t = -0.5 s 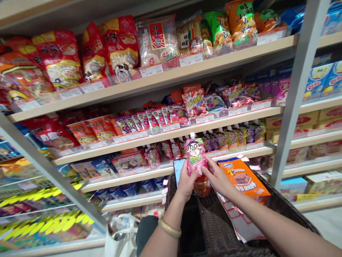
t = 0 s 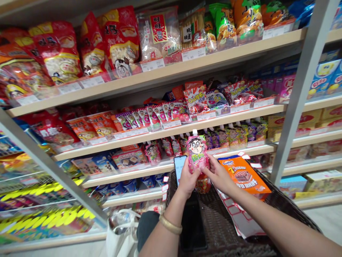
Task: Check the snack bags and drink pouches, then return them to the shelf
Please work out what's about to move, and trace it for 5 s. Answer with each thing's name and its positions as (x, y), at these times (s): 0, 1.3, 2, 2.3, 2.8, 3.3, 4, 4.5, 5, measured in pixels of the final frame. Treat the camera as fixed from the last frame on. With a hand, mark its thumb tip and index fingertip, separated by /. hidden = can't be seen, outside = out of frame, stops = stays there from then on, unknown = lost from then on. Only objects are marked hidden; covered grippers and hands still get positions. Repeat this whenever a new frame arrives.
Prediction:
pink cartoon drink pouch: (197, 152) (197, 152) (212, 149) (201, 151) (191, 152) (192, 153) (192, 153) (195, 152) (204, 152)
left hand: (202, 167)/(195, 155) (203, 167)/(196, 155) (203, 163)/(201, 156) (200, 162)/(199, 155) (188, 159)/(196, 159) (187, 159)/(195, 159) (187, 159)/(196, 159) (191, 161)/(197, 155) (204, 168)/(200, 153)
right hand: (201, 167)/(201, 152) (200, 167)/(201, 161) (206, 159)/(212, 157) (201, 168)/(203, 160) (199, 176)/(192, 169) (199, 178)/(192, 173) (200, 178)/(192, 173) (202, 170)/(199, 158) (205, 162)/(201, 157)

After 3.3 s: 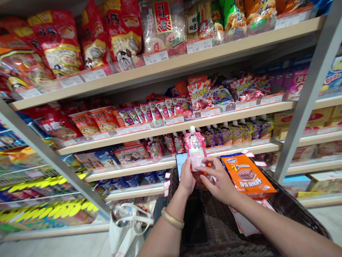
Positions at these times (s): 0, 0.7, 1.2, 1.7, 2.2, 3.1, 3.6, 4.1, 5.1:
pink cartoon drink pouch: (195, 149) (195, 149) (198, 148) (207, 148) (203, 155) (204, 162) (203, 162) (201, 159) (161, 152)
left hand: (190, 156)/(197, 156) (190, 155)/(198, 155) (193, 158)/(200, 152) (207, 165)/(203, 149) (207, 166)/(200, 154) (208, 164)/(203, 158) (207, 163)/(201, 158) (196, 159)/(195, 150) (162, 157)/(160, 156)
right hand: (202, 175)/(195, 170) (202, 175)/(195, 170) (205, 167)/(202, 155) (208, 159)/(204, 154) (211, 160)/(202, 155) (214, 167)/(214, 158) (212, 169)/(212, 158) (205, 157)/(197, 152) (167, 148)/(164, 150)

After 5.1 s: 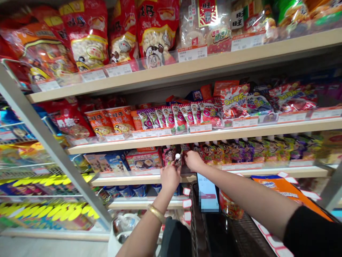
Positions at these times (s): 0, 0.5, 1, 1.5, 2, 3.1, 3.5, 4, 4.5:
pink cartoon drink pouch: (177, 160) (177, 155) stops
red cartoon drink pouch: (186, 150) (186, 150) (186, 150) (186, 151) (185, 153) (209, 165) (231, 158) (227, 164) (230, 164)
left hand: (179, 166)/(177, 166) (179, 167)/(180, 168) (181, 168)/(183, 166) (185, 171)/(184, 164) (184, 165)/(184, 164) (206, 167)/(195, 150) (258, 181)/(217, 155) (243, 183)/(219, 162) (245, 187)/(220, 162)
right hand: (185, 157)/(182, 159) (180, 165)/(182, 162) (180, 167)/(181, 163) (185, 159)/(186, 152) (186, 159)/(185, 152) (224, 177)/(217, 150) (248, 171)/(245, 148) (240, 181)/(233, 165) (242, 183)/(236, 168)

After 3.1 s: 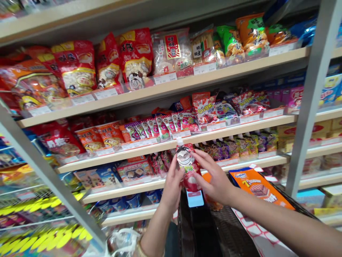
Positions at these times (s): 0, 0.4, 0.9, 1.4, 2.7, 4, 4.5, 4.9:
red cartoon drink pouch: (188, 166) (208, 158) (206, 163) (209, 163) (211, 164) (206, 161) stops
left hand: (184, 168)/(176, 155) (222, 173)/(197, 157) (215, 177)/(200, 163) (217, 180)/(200, 163) (224, 184)/(204, 162) (209, 174)/(209, 170) (198, 175)/(204, 174) (198, 175)/(204, 175)
right hand: (195, 173)/(189, 153) (217, 166)/(217, 148) (214, 176)/(210, 164) (216, 177)/(213, 166) (217, 177)/(216, 171) (216, 188)/(208, 177) (216, 194)/(207, 185) (217, 195)/(207, 187)

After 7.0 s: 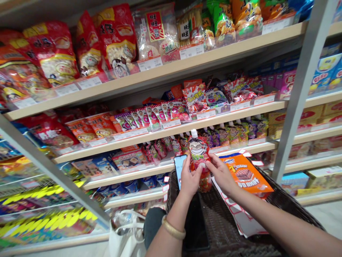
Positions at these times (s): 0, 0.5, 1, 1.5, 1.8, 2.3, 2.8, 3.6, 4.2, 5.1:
red cartoon drink pouch: (198, 152) (202, 160) (203, 161) (201, 160) (201, 160) (200, 158) (173, 154) (161, 149) stops
red cartoon drink pouch: (176, 146) (176, 146) (176, 146) (176, 146) (176, 146) (176, 146) (176, 146) (176, 146) (175, 145) (172, 151)
left hand: (203, 166)/(194, 154) (203, 166)/(199, 159) (204, 166)/(199, 159) (204, 165)/(199, 159) (204, 165)/(199, 159) (200, 162)/(197, 155) (167, 158)/(168, 148) (158, 156)/(155, 153) (161, 160)/(164, 154) (166, 150)/(167, 147)
right hand: (205, 161)/(203, 155) (209, 161)/(206, 152) (212, 165)/(212, 155) (211, 166)/(211, 156) (211, 166)/(211, 155) (206, 160)/(203, 154) (181, 153)/(172, 150) (161, 157)/(164, 153) (174, 152)/(173, 154) (174, 151)/(172, 152)

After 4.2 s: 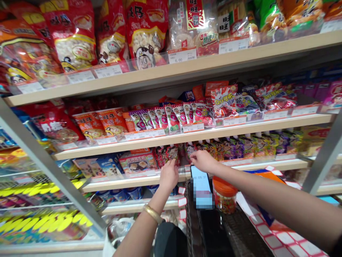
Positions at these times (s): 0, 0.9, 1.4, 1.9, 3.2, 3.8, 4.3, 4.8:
red cartoon drink pouch: (190, 151) (187, 158) (216, 154) stops
left hand: (174, 166)/(177, 159) (181, 156)/(182, 152) (224, 166)/(215, 156) (223, 165)/(216, 161) (220, 171)/(213, 162) (220, 171)/(212, 161) stops
right hand: (192, 159)/(189, 161) (192, 158)/(189, 159) (232, 145)/(227, 148) (226, 170)/(223, 160) (224, 173)/(224, 160) stops

